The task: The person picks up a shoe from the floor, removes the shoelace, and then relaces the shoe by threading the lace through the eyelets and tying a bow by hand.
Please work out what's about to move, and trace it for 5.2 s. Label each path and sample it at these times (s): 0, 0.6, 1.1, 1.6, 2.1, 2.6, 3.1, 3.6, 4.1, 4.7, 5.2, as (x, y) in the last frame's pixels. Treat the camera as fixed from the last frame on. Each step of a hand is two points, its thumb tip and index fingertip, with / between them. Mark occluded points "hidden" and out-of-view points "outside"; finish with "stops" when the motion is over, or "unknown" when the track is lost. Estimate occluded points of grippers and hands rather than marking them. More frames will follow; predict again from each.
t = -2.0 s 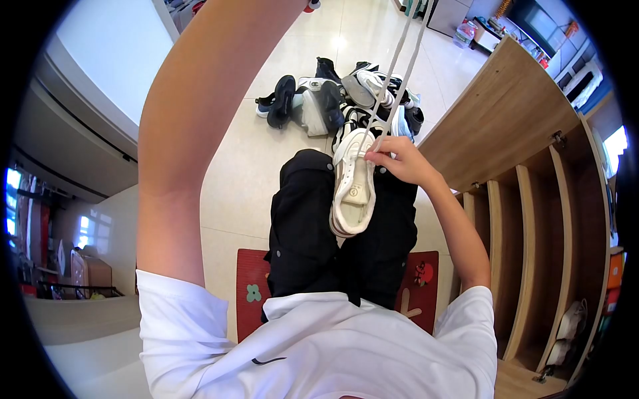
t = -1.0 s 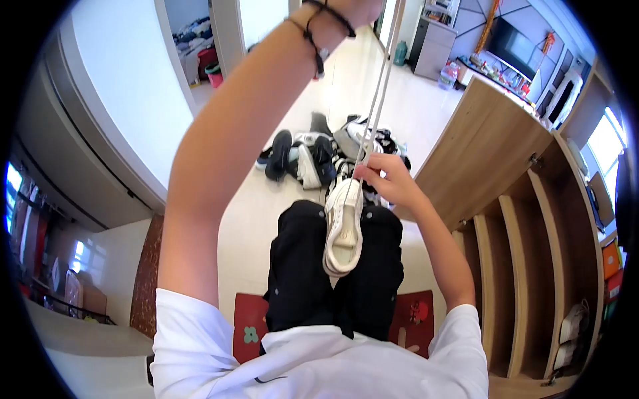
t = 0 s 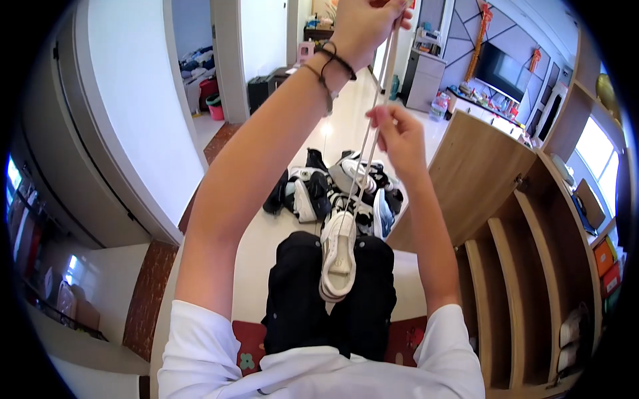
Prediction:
white shoelace: (366, 150) (338, 229) (343, 254) (344, 235) (342, 236) (342, 239) (342, 237) (341, 236) (337, 239) (335, 244) (337, 237)
left hand: (401, 0)/(405, 8) (210, 157)/(216, 157) (212, 273)/(220, 275) (331, 242)/(330, 238) (343, 287)/(343, 275) (339, 279)/(333, 267) (334, 285)/(333, 277) (332, 273)/(326, 269) (329, 247)/(330, 236) (329, 242)/(329, 237) (305, 232)/(304, 234)
right hand: (378, 109)/(366, 115) (477, 231)/(469, 222) (490, 269)/(482, 260) (395, 229)/(389, 227) (353, 230)/(353, 228) (349, 248)/(355, 250) (347, 257)/(352, 259) (357, 244)/(356, 243) (343, 237)/(344, 235) (336, 240)/(339, 238) (355, 240)/(354, 235)

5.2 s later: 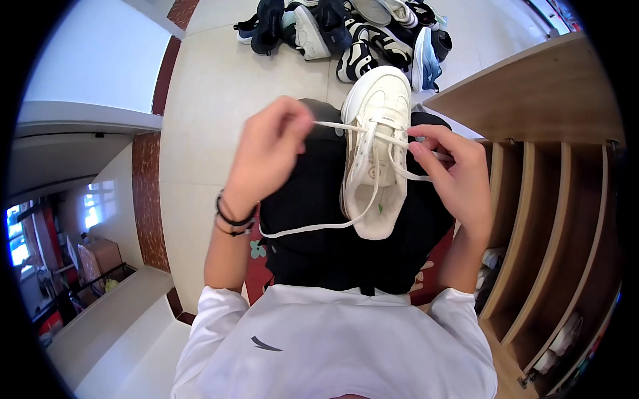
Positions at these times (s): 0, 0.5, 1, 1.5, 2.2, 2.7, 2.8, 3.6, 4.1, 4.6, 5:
white shoelace: (377, 135) (366, 132) (352, 130) (357, 132) (376, 139) (361, 210) (357, 213) (368, 189) (385, 194) (392, 268) (386, 223)
left hand: (307, 119)/(305, 122) (133, 155)/(139, 154) (112, 182)/(118, 181) (156, 179)/(161, 182) (365, 134)/(353, 131) (352, 139)/(347, 135) (351, 139)/(347, 136) (354, 170)/(352, 159) (357, 238)/(383, 217) (380, 283)/(386, 250) (358, 208)/(335, 200)
right hand: (415, 147)/(414, 134) (415, 183)/(414, 154) (401, 176)/(404, 145) (408, 172)/(403, 154) (397, 174)/(384, 140) (381, 183)/(387, 168) (376, 184)/(387, 172) (371, 201)/(380, 197) (394, 249)/(389, 247) (406, 294)/(396, 298) (427, 265)/(418, 267)

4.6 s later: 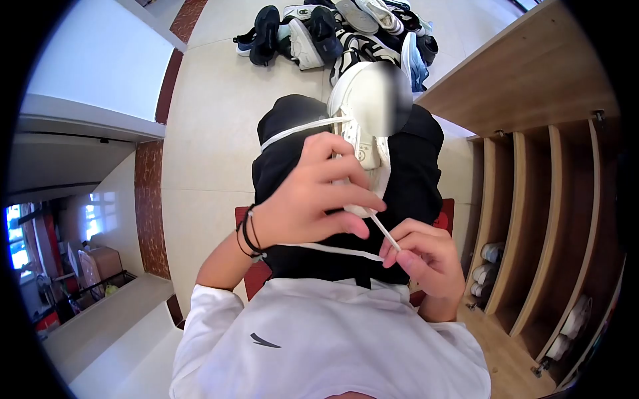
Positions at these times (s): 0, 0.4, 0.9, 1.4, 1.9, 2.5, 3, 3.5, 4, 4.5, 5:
white shoelace: (379, 224) (368, 175) (369, 228) (328, 144) (334, 118) (353, 119) (363, 124) (308, 110) (311, 111) (310, 110) (308, 105)
left hand: (368, 236)/(371, 204) (338, 152)/(318, 148) (332, 249)/(327, 220) (225, 82)/(233, 106) (285, 86)/(289, 80) (352, 127)/(352, 117) (358, 131)/(358, 126) (371, 130)/(369, 125) (375, 130)/(371, 127) stops
right hand: (398, 254)/(388, 259) (416, 225)/(407, 229) (433, 231)/(421, 221) (436, 199)/(427, 205) (414, 145)/(402, 139) (374, 124)/(377, 126) (372, 146)/(388, 118) (388, 137)/(387, 121) (390, 139)/(389, 122) (388, 143)/(389, 121) (392, 121)/(394, 121)

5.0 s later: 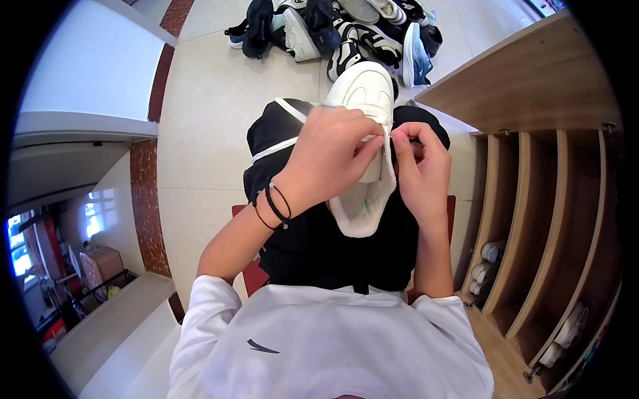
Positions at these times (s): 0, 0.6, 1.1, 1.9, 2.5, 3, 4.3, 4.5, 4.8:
white sneaker: (363, 150) (360, 149) (360, 149) (360, 149) (360, 149) (360, 149) (349, 147) (351, 148) (355, 148)
white shoelace: (300, 117) (378, 133) (393, 137) (372, 126) (366, 125) (367, 128) (338, 127) (344, 126) (336, 133)
left hand: (376, 142)/(371, 140) (345, 122)/(333, 123) (331, 105)/(319, 108) (335, 120)/(332, 119) (320, 124)/(310, 121) (319, 119)/(316, 112) (333, 149)/(335, 136) (336, 139)/(333, 135) (287, 133)/(287, 136)
right hand: (395, 134)/(396, 134) (459, 143)/(455, 148) (489, 170)/(484, 172) (478, 216)/(475, 219) (484, 220)/(479, 219) (555, 207)/(548, 197) (348, 142)/(354, 137) (351, 142)/(355, 136) (377, 138)/(382, 131)

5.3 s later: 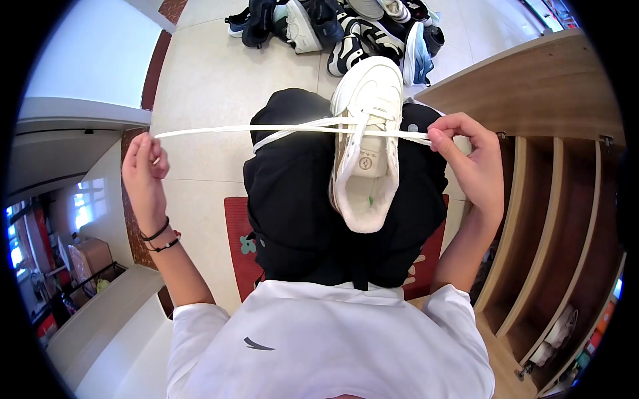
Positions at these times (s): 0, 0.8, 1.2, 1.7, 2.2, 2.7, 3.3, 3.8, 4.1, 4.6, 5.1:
white shoelace: (344, 128) (337, 127) (334, 128) (318, 125) (356, 100) (331, 93) (325, 107) (328, 115) (277, 110) (295, 115) (313, 128)
left hand: (146, 138)/(154, 139) (117, 184)/(123, 186) (146, 176)/(152, 178) (209, 143)/(214, 137) (373, 130)/(355, 121) (276, 77)/(284, 66) (191, 88)/(204, 79) (240, 86)/(241, 72) (375, 114)/(377, 99) (372, 138)/(366, 131) (388, 149)/(381, 147)
right hand: (432, 133)/(433, 131) (394, 131)/(400, 124) (388, 122)/(388, 115) (353, 122)/(358, 119) (371, 94)/(348, 109) (397, 97)/(384, 108) (403, 106)/(383, 96) (391, 106)/(385, 100) (393, 114)/(390, 100) (383, 166)/(399, 145) (404, 156)/(402, 142)

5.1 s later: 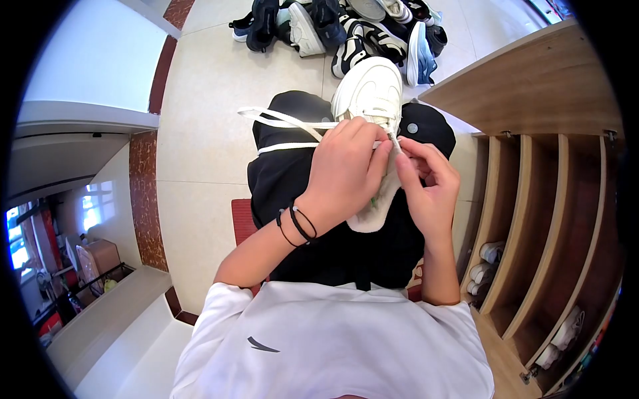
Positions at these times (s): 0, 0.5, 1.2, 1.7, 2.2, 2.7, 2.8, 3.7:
white shoelace: (312, 128) (371, 140) (362, 126) (378, 132) (377, 132) (375, 130) (376, 131) (356, 132)
left hand: (386, 147)/(379, 146) (363, 141)/(351, 139) (295, 91)/(291, 105) (354, 119)/(345, 119) (333, 138)/(325, 135) (318, 134)/(312, 128) (320, 132)/(315, 122) (343, 156)/(347, 139)
right hand: (402, 154)/(400, 140) (418, 144)/(415, 141) (493, 174)/(488, 172) (482, 198)/(479, 198) (476, 215)/(472, 216) (508, 214)/(504, 206) (526, 214)/(522, 205) (378, 149)/(379, 143)

